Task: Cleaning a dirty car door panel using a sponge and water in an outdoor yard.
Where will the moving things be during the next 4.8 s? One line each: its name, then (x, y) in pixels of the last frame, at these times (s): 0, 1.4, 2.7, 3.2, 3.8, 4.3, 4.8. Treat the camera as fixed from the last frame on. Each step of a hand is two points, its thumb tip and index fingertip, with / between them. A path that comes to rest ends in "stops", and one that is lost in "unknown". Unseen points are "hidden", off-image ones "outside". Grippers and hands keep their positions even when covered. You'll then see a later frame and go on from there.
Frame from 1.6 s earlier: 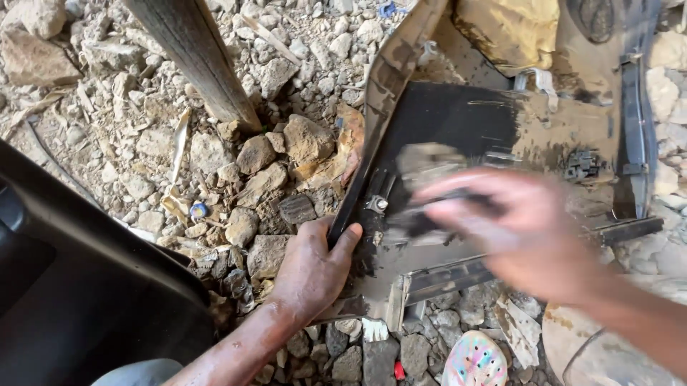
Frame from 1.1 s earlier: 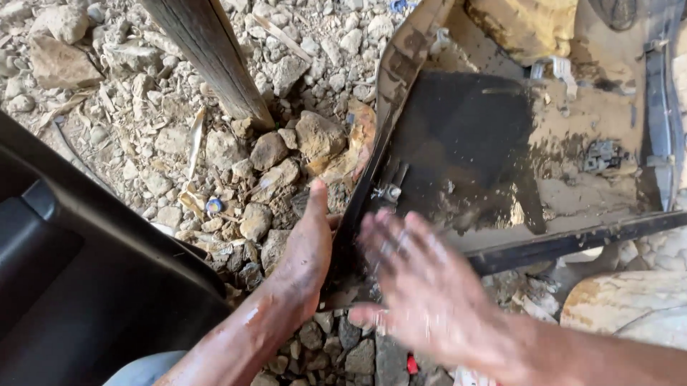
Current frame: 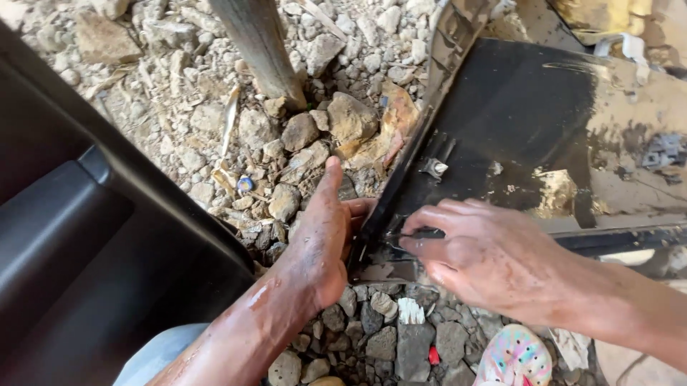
muddy black car door panel: (588, 109) (562, 126) (549, 135) (542, 136) (539, 142) (532, 144) (521, 149)
dark wet scrubbing pad: (425, 234) (405, 262) (400, 289) (419, 270) (419, 265) (404, 289) (396, 287)
left hand: (326, 159)/(395, 209) (334, 166)/(396, 221) (342, 167)/(387, 225) (339, 170)/(392, 213) (337, 177)/(389, 170) (343, 169)/(399, 200) (343, 165)/(379, 199)
right hand: (420, 265)/(401, 253) (419, 286)/(407, 273) (405, 303)/(382, 289) (444, 312)/(385, 277) (406, 293)/(389, 243) (388, 301)/(377, 279) (377, 305)/(366, 279)

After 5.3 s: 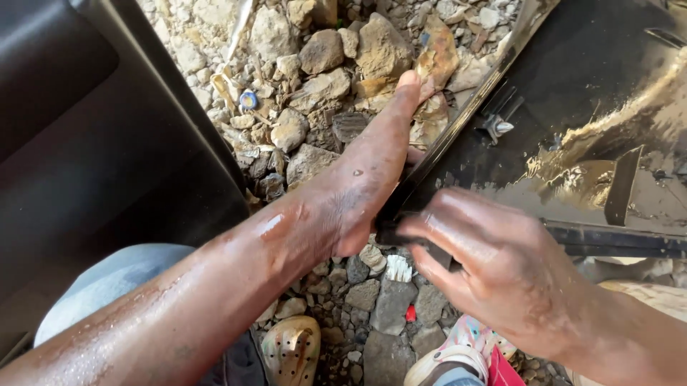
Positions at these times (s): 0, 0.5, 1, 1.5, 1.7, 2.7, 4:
muddy black car door panel: (653, 101) (640, 105) (643, 106) (643, 114) (644, 107) (646, 116) (645, 116)
dark wet scrubbing pad: (432, 251) (441, 240) (435, 240) (464, 210) (456, 219) (444, 243) (503, 235)
left hand: (410, 71)/(436, 117) (425, 71)/(434, 83) (423, 60)/(456, 131) (422, 70)/(468, 116) (425, 66)/(449, 143) (424, 81)/(449, 114) (416, 87)/(434, 81)
right hand: (406, 254)/(402, 224) (409, 258)/(408, 225) (392, 252)/(389, 229) (428, 231)/(430, 197) (417, 238)/(419, 210) (438, 260)/(418, 235) (464, 241)/(461, 215)

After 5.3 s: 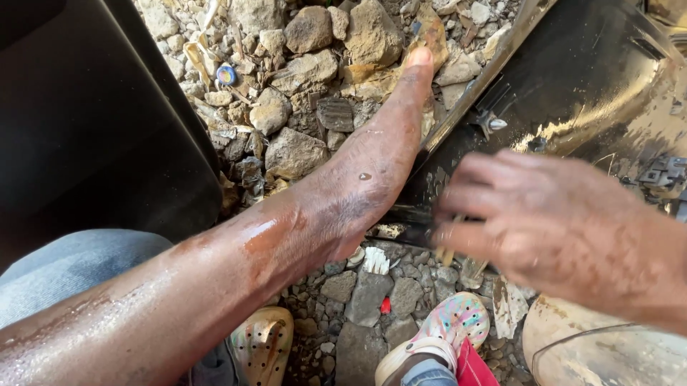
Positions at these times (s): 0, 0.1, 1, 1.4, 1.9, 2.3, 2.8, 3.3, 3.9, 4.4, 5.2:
muddy black car door panel: (638, 105) (643, 100) (654, 105) (663, 101) (663, 101) (662, 101) (652, 99) (645, 97) (629, 95) (624, 99) (620, 101)
dark wet scrubbing pad: (456, 220) (452, 232) (422, 221) (409, 218) (406, 222) (423, 216) (487, 199) (480, 239) (468, 251) (461, 253) (452, 252)
left hand: (421, 52)/(439, 64) (417, 52)/(428, 80) (435, 49)/(468, 116) (433, 51)/(468, 87) (431, 46)/(458, 75) (426, 50)/(446, 67) (478, 94)/(432, 189) (462, 105)/(417, 175) (438, 124)/(411, 168) (434, 123)/(405, 153) (435, 126)/(409, 148)
right hand: (484, 238)/(445, 233) (448, 279)/(443, 268) (411, 218)/(394, 208) (417, 219)/(394, 196) (418, 216)/(400, 207) (410, 218)/(395, 208) (468, 214)/(457, 157) (498, 236)/(471, 237) (465, 291)/(459, 259) (468, 249)/(460, 248) (474, 256)/(441, 252)

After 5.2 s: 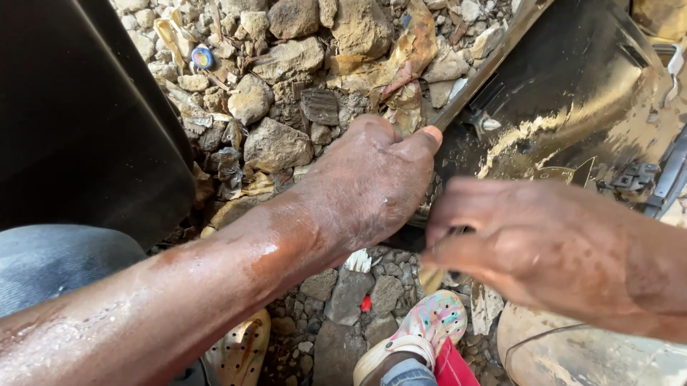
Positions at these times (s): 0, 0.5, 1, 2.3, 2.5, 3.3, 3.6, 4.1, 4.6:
muddy black car door panel: (617, 112) (613, 111) (630, 114) (648, 100) (650, 99) (677, 96) (684, 88) (657, 95) (668, 88)
dark wet scrubbing pad: (440, 257) (427, 221) (463, 208) (499, 178) (488, 186) (496, 162) (477, 172) (470, 177) (473, 183)
left hand: (430, 128)/(400, 149) (417, 121)/(387, 140) (428, 130)/(395, 179) (428, 123)/(398, 175) (432, 120)/(397, 169) (447, 120)/(388, 165) (447, 106)/(390, 158) (443, 93)/(413, 182) (434, 85)/(386, 152)
right hand: (462, 261)/(429, 257) (430, 246)/(425, 236) (466, 201)/(437, 218) (488, 197)/(496, 167) (468, 195)/(464, 195) (483, 174)/(488, 127) (456, 176)/(462, 152) (460, 191)/(470, 141) (465, 194)/(453, 166)

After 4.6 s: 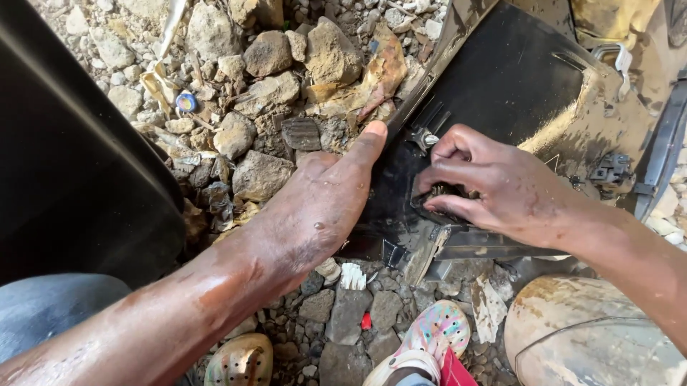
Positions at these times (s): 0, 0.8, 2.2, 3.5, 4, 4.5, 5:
muddy black car door panel: (569, 112) (557, 117) (590, 107) (633, 106) (619, 103) (628, 117) (664, 112)
dark wet scrubbing pad: (442, 199) (438, 202) (432, 196) (411, 184) (403, 187) (382, 227) (413, 203)
left hand: (377, 121)/(339, 185) (374, 116)/(392, 208) (378, 113)/(370, 154) (387, 116)/(412, 152) (379, 120)/(368, 151) (395, 129)/(369, 180) (404, 145)/(354, 195)
right hand: (436, 211)/(422, 184) (439, 216)/(430, 211) (420, 197)/(408, 196) (424, 168)/(467, 190) (359, 277)/(384, 176) (344, 301)/(367, 224) (420, 203)/(397, 171)

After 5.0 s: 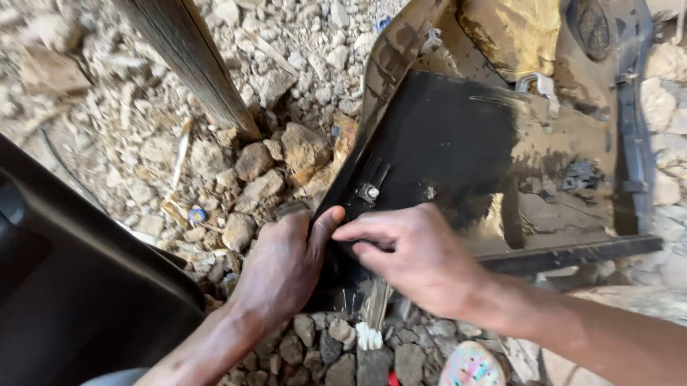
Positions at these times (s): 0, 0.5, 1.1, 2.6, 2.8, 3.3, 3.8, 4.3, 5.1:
muddy black car door panel: (517, 137) (484, 149) (458, 159) (466, 159) (466, 158) (462, 159) (468, 161) (458, 162) (458, 164)
dark wet scrubbing pad: (352, 253) (378, 261) (367, 242) hidden (486, 212) (428, 239) (398, 238) (418, 223) (399, 211)
left hand: (339, 209)/(312, 256) (286, 231)/(238, 261) (305, 199)/(277, 238) (303, 200)/(270, 226) (309, 214)/(271, 222) (316, 222)/(278, 217) (312, 220)/(281, 225) (317, 234)/(260, 222) (315, 226)/(264, 224)
right hand: (357, 252)/(334, 231) (374, 276)/(337, 247) (381, 257)/(375, 242) (621, 219)/(609, 204) (457, 231)/(448, 225) (429, 260)/(419, 254) (386, 247)/(385, 234) (436, 274)/(405, 237) (408, 260)/(387, 209)

